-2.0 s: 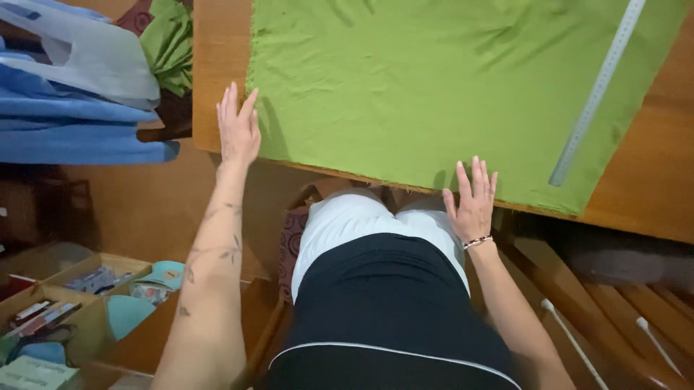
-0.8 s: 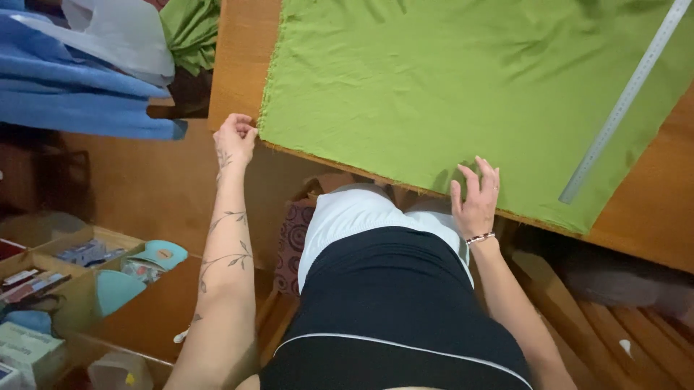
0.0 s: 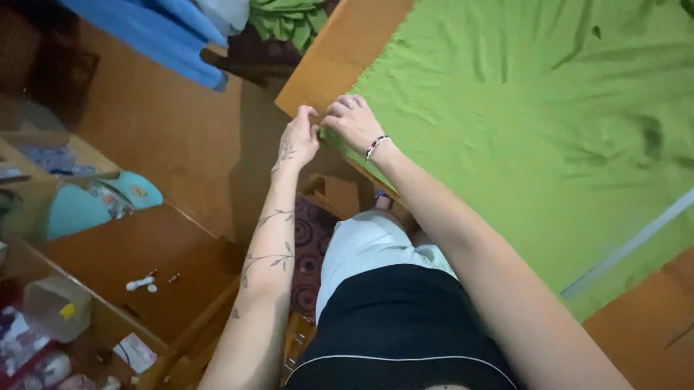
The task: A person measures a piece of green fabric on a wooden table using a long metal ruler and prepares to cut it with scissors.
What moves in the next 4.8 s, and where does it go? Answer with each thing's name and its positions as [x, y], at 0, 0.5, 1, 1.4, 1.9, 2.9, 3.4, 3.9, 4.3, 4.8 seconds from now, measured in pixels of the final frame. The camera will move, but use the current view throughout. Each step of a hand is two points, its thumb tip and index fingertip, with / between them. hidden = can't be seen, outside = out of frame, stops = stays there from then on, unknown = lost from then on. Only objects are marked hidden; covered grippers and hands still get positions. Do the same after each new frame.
large piece of green fabric: [542, 125] [540, 115] [541, 118] [542, 123] [588, 129] stops
left hand: [314, 129]/[314, 116] [313, 129]/[311, 117] [314, 130]/[312, 118] [322, 141]/[325, 132] [360, 126]/[377, 112] [397, 127]/[405, 95] [429, 144]/[438, 106] [526, 245]/[537, 218] [528, 273]/[529, 269] [526, 275]/[506, 272]
right hand: [329, 124]/[327, 123] [324, 121]/[328, 117] [323, 120]/[327, 116] [346, 120]/[343, 111] [452, 164]/[451, 159] [503, 272]/[505, 270] [511, 280]/[511, 276] [552, 310]/[549, 305] [591, 341]/[584, 337] [620, 355]/[615, 348]

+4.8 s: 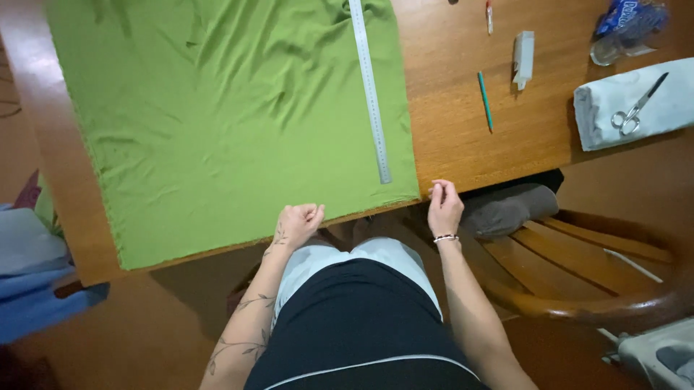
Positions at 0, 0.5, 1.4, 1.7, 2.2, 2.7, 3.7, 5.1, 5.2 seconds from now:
metal scissors: [638, 107] [638, 107] [638, 107] [638, 107] [640, 96] [613, 101] [305, 201] [328, 308] [327, 309]
left hand: [323, 210]/[307, 224] [336, 218]/[319, 229] [338, 224]/[321, 235] [326, 231]/[310, 243] [326, 229]/[311, 240] [326, 231]/[311, 243] [312, 204]/[317, 205] [327, 317]/[335, 316] [327, 320]/[335, 319]
right hand: [438, 184]/[433, 183] [417, 196]/[428, 186] [462, 156]/[464, 155] [593, 126]/[599, 123] [612, 112]/[619, 118] [581, 122]/[588, 130] [320, 224]/[326, 224] [324, 328]/[330, 323] [322, 328]/[329, 325]

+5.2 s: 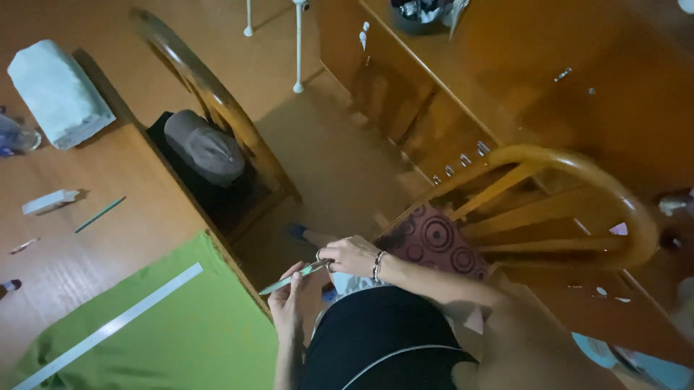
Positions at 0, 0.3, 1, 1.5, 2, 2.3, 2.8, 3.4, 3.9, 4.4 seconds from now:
metal scissors: [298, 275] [296, 276] [296, 275] [291, 277] [273, 300] [278, 314] [278, 261] [266, 318] [297, 270] [303, 261]
left hand: [299, 274]/[303, 264] [299, 274]/[304, 266] [297, 274]/[303, 267] [274, 281]/[294, 268] [258, 312]/[255, 297] [254, 346]/[257, 328] [252, 268]/[244, 255] [252, 337]/[241, 321] [286, 292]/[271, 268] [296, 288]/[285, 259]
right hand: [332, 266]/[326, 260] [333, 266]/[329, 262] [332, 262]/[326, 260] [328, 261]/[321, 260] [313, 272]/[305, 268] [310, 276]/[303, 276] [316, 246]/[310, 243] [305, 283]/[302, 284] [330, 265]/[324, 260] [333, 267]/[326, 257]

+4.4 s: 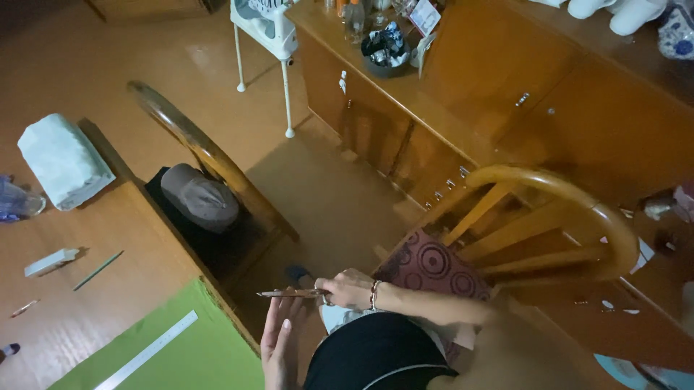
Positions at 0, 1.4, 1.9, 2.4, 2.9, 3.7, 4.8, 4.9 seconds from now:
metal scissors: [295, 294] [268, 316] [304, 295] [304, 302] [294, 312] [263, 374] outside outside
left hand: [288, 321]/[277, 293] [275, 322]/[284, 323] [298, 321]/[291, 314] [302, 325]/[292, 340] [304, 333]/[287, 341] [279, 380]/outside outside outside
right hand: [326, 298]/[319, 289] [300, 285]/[286, 274] [305, 269]/[302, 271] [308, 267]/[309, 273] [293, 277]/[292, 277] [248, 365]/[239, 354] outside outside

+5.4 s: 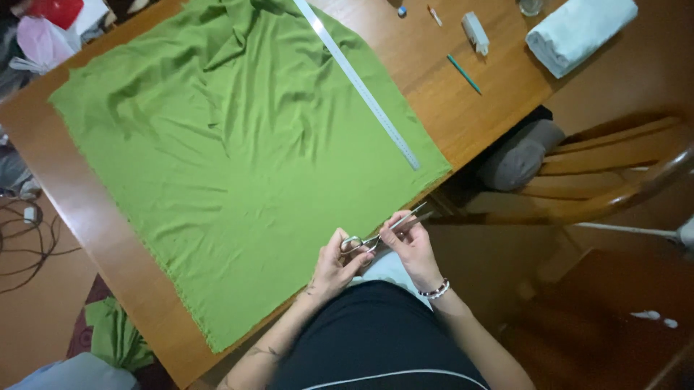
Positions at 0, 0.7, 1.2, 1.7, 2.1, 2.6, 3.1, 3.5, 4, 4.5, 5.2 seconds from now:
metal scissors: [376, 235] [409, 204] [446, 158] [441, 116] [430, 108] [419, 109] [380, 129] [365, 150] stops
long metal ruler: [357, 82] [357, 82] [357, 82] [357, 82] [357, 82] [357, 82] [357, 82] [357, 82] [357, 82] [375, 101] [379, 104]
left hand: [373, 257]/[357, 252] [408, 232]/[392, 219] [453, 184]/[445, 177] [403, 202]/[394, 198] [412, 208]/[404, 204] [413, 214]/[404, 212] [419, 220]/[408, 218] [420, 218]/[410, 217] [423, 214]/[413, 210] [433, 199]/[426, 194] [429, 200]/[418, 191]
right hand: [380, 230]/[389, 224] [424, 186]/[415, 192] [446, 133]/[438, 140] [432, 120]/[431, 121] [431, 113]/[424, 112] [390, 119]/[378, 109] [360, 142]/[346, 141] [346, 164]/[333, 163] [370, 143]/[360, 132] [375, 128]/[376, 109] [380, 125]/[379, 109]

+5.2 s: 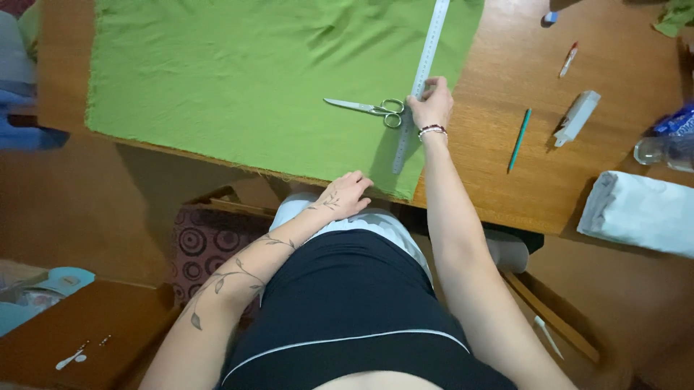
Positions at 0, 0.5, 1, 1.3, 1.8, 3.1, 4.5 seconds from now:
large piece of green fabric: [276, 81] [276, 81] [276, 81] [276, 81] [276, 81] [276, 81] outside
long metal ruler: [421, 80] [426, 80] [427, 78] [427, 84] [422, 92] [442, 33] [442, 33]
left hand: [369, 202]/[371, 186] [370, 202]/[372, 186] [370, 202]/[374, 184] [371, 203]/[375, 186] [371, 202]/[375, 186] [315, 176]/[316, 166] [94, 120]/[85, 122]
right hand: [408, 101]/[423, 86] [413, 107]/[427, 96] [412, 112]/[423, 110] [411, 113]/[427, 113] [405, 125]/[422, 126] [382, 120]/[383, 108] [98, 30]/[87, 37]

